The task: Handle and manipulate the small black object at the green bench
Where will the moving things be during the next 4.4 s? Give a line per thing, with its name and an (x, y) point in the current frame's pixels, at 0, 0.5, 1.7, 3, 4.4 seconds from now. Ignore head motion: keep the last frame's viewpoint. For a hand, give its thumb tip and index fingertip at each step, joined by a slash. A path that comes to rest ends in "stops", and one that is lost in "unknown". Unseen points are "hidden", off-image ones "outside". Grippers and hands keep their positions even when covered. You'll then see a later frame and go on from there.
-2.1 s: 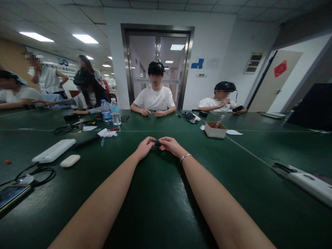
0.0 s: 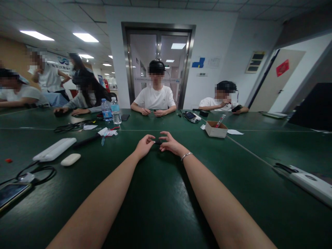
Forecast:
right hand: (158, 144)/(160, 134) (158, 143)/(159, 134) (159, 144)/(158, 138) (159, 146)/(157, 142) (151, 147)/(154, 146)

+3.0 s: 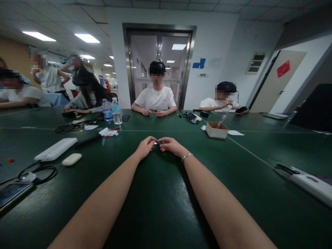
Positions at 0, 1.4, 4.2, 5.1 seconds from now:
right hand: (159, 147)/(157, 142) (152, 148)/(154, 146) unknown

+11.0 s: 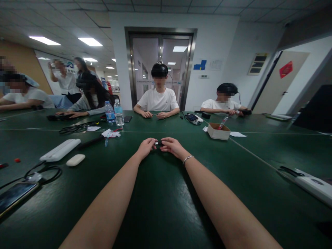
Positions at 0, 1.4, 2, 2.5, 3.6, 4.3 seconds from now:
right hand: (161, 142)/(162, 140) (161, 141)/(163, 142) (161, 145)/(162, 137) (161, 143)/(162, 140) (159, 147)/(158, 145) (161, 145)/(161, 142)

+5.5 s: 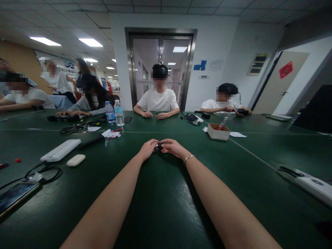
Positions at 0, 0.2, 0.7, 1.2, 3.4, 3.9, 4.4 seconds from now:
small black device with a silver end: (159, 146) (159, 146) (159, 146) (159, 144) (177, 154) (165, 146) (163, 145)
right hand: (161, 146)/(161, 143) (161, 147)/(161, 143) (161, 146)/(161, 142) (159, 148)/(160, 144) (174, 158)/(171, 154) (164, 152)/(162, 147) (162, 150)/(162, 147)

